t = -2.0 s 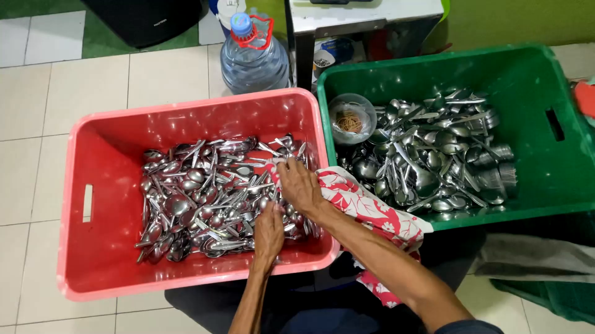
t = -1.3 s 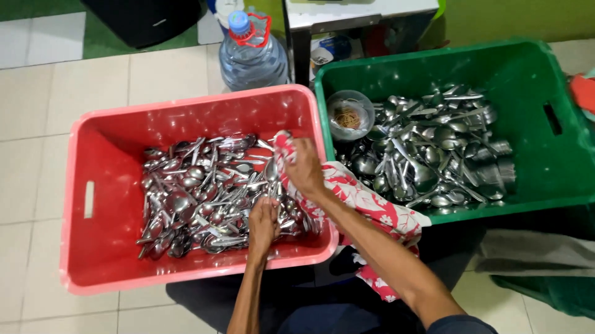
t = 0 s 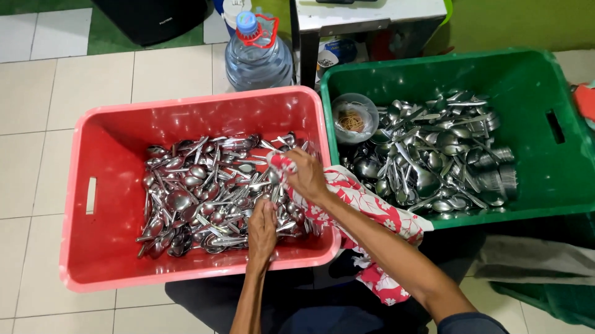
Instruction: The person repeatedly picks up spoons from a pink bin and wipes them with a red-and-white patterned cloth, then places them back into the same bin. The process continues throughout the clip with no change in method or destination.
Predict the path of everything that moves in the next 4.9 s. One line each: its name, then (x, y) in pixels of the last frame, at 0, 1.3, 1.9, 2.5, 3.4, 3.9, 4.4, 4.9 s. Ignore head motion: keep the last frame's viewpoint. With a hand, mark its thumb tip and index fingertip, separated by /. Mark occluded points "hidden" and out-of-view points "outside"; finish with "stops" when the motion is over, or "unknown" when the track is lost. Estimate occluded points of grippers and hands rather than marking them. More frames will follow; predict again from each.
red-and-white floral cloth: (358, 213) (350, 213) (366, 218) (363, 217) (370, 221) (365, 217) (367, 213) (365, 209)
metal spoon: (274, 186) (280, 158) (297, 153) (270, 177) (255, 186) (252, 179) (264, 173) (271, 191)
left hand: (266, 205)/(278, 213) (288, 179)/(292, 184) (309, 172)/(296, 166) (268, 157)/(272, 161) (212, 151)/(223, 159) (216, 151)/(230, 160) (256, 147)/(273, 137) (254, 163)/(268, 149)
right hand: (287, 171)/(279, 159) (300, 153)/(286, 161) (294, 163)/(299, 172) (270, 188)/(275, 191) (287, 176)/(285, 180) (275, 203)/(265, 189) (287, 170)/(277, 155) (303, 153)/(296, 146)

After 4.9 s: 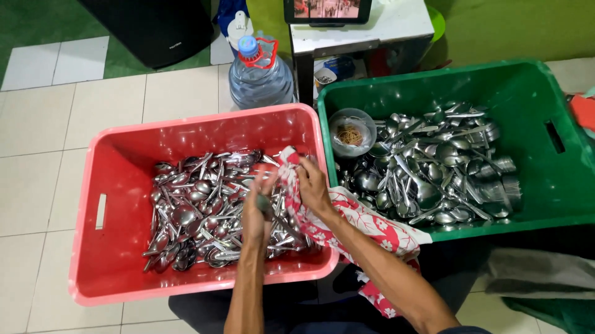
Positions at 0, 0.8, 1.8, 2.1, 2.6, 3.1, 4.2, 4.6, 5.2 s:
red-and-white floral cloth: (358, 223) (361, 228) (363, 228) (360, 224) (345, 226) (340, 228) (357, 235) (356, 242) (356, 240)
metal spoon: (265, 206) (252, 174) (268, 201) (270, 203) (282, 185) (284, 173) (255, 185) (247, 199) (268, 190)
left hand: (248, 180)/(262, 166) (254, 180)/(269, 175) (268, 214)/(275, 214) (269, 221)/(279, 223) (278, 212)/(291, 220) (261, 206)/(268, 222) (244, 175)/(258, 166) (232, 174)/(236, 167) (260, 173)/(265, 166)
right hand: (297, 169)/(290, 163) (276, 227)/(275, 228) (269, 194)/(269, 194) (281, 179)/(281, 181) (276, 185)/(292, 167) (276, 196)/(276, 188) (263, 205)/(255, 198) (278, 231)/(267, 219) (270, 216)/(275, 202)

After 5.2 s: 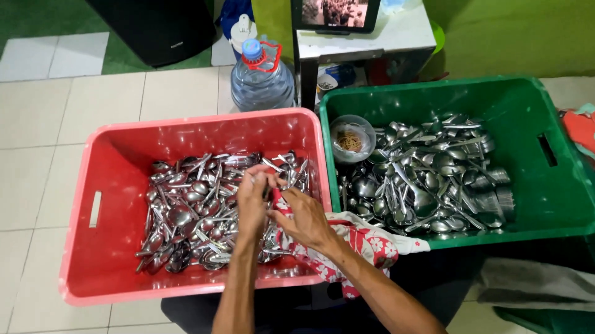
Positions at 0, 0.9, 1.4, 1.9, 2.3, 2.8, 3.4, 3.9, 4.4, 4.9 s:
red-and-white floral cloth: (355, 243) (354, 243) (350, 237) (321, 228) (341, 242) (320, 239) (343, 246) (358, 244) (351, 247) (356, 245)
metal spoon: (270, 190) (267, 175) (262, 192) (256, 201) (286, 211) (259, 195) (267, 210) (254, 197) (235, 206) (346, 148)
left hand: (262, 173)/(267, 166) (267, 196)/(285, 208) (263, 207)/(267, 200) (240, 205)/(254, 204) (286, 215)/(296, 227) (262, 202)/(271, 194) (252, 174)/(275, 188) (234, 172)/(257, 165) (208, 161)/(216, 157) (322, 122)/(309, 93)
right hand: (271, 216)/(275, 202) (278, 198)/(269, 182) (286, 190)/(282, 179) (302, 177)/(299, 169) (278, 208)/(269, 196) (295, 181)/(287, 176) (268, 223)/(267, 235) (273, 202)/(267, 188) (260, 232)/(261, 231) (268, 242)/(270, 247)

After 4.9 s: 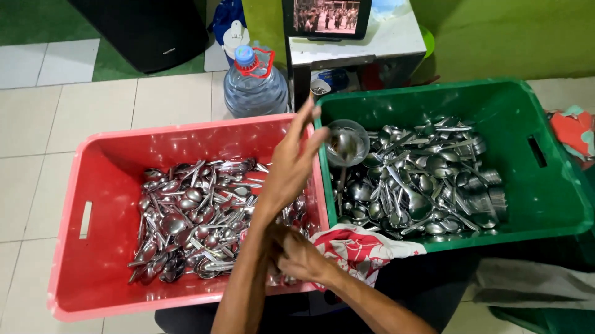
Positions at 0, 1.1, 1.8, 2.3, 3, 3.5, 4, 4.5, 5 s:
red-and-white floral cloth: (355, 250) (408, 213) (350, 198) (345, 191) (318, 213) (313, 220) (312, 221) (314, 219) (316, 226)
metal spoon: (344, 153) hidden hidden hidden (401, 218) stops
left hand: (319, 129)/(306, 100) (348, 246)/(363, 184) (347, 279)/(320, 242) (318, 243)/(303, 221) (307, 240)/(297, 241) (265, 218)/(263, 216) (269, 184)/(266, 181) (261, 181)/(259, 176) (247, 224)/(245, 227)
right hand: (267, 249)/(269, 253) outside/(566, 199) (355, 147)/(348, 157) (356, 137)/(327, 130) (342, 156)/(326, 143) (328, 167)/(329, 168) (317, 167)/(320, 170) (313, 167)/(317, 171) (315, 166)/(323, 157)

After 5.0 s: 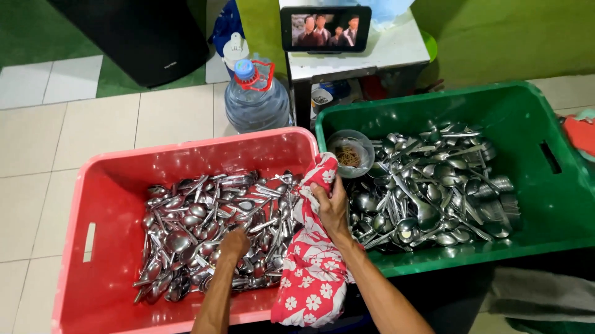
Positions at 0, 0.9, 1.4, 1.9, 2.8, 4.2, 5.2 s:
red-and-white floral cloth: (313, 249) (315, 250) (316, 249) (314, 247) (309, 243) (302, 258) (304, 261)
metal spoon: hidden (218, 203) (158, 215) (141, 231) (212, 206) (247, 187) (247, 184)
left hand: (247, 241)/(245, 244) (227, 224)/(229, 222) (160, 239)/(164, 237) (147, 259)/(154, 248) (219, 221)/(223, 219) (244, 197)/(250, 205) (242, 201)/(249, 206)
right hand: (311, 186)/(319, 175) (306, 185)/(315, 180) (308, 185)/(313, 180) (313, 181)/(316, 177) (309, 180)/(309, 190) (255, 178)/(253, 171) (256, 179)/(254, 168)

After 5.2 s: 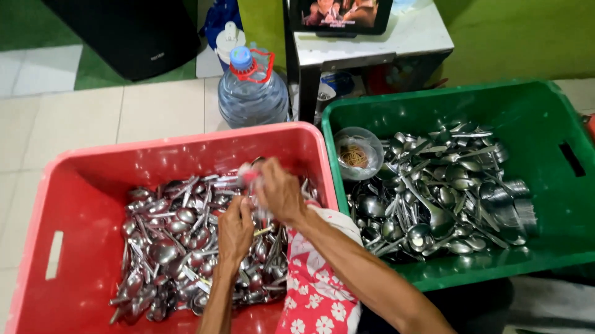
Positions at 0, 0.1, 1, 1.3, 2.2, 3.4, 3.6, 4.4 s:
red-and-white floral cloth: (316, 274) (316, 269) (315, 268) (313, 268) (307, 245) (306, 247) (305, 242) (312, 255)
metal spoon: (249, 186) (248, 180) (251, 182) (248, 177) (261, 180) (279, 210) (276, 194) (247, 161)
left hand: (244, 205)/(252, 211) (243, 205)/(251, 213) (244, 202)/(253, 211) (242, 204)/(247, 202) (251, 203)/(263, 209) (283, 214)/(283, 203) (267, 199)/(274, 195) (235, 189)/(250, 182)
right hand: (260, 180)/(258, 167) (255, 183)/(253, 169) (260, 171)/(256, 160) (258, 170)/(255, 157) (274, 164)/(266, 152) (291, 146)/(277, 162) (297, 151)/(287, 149) (253, 184)/(249, 180)

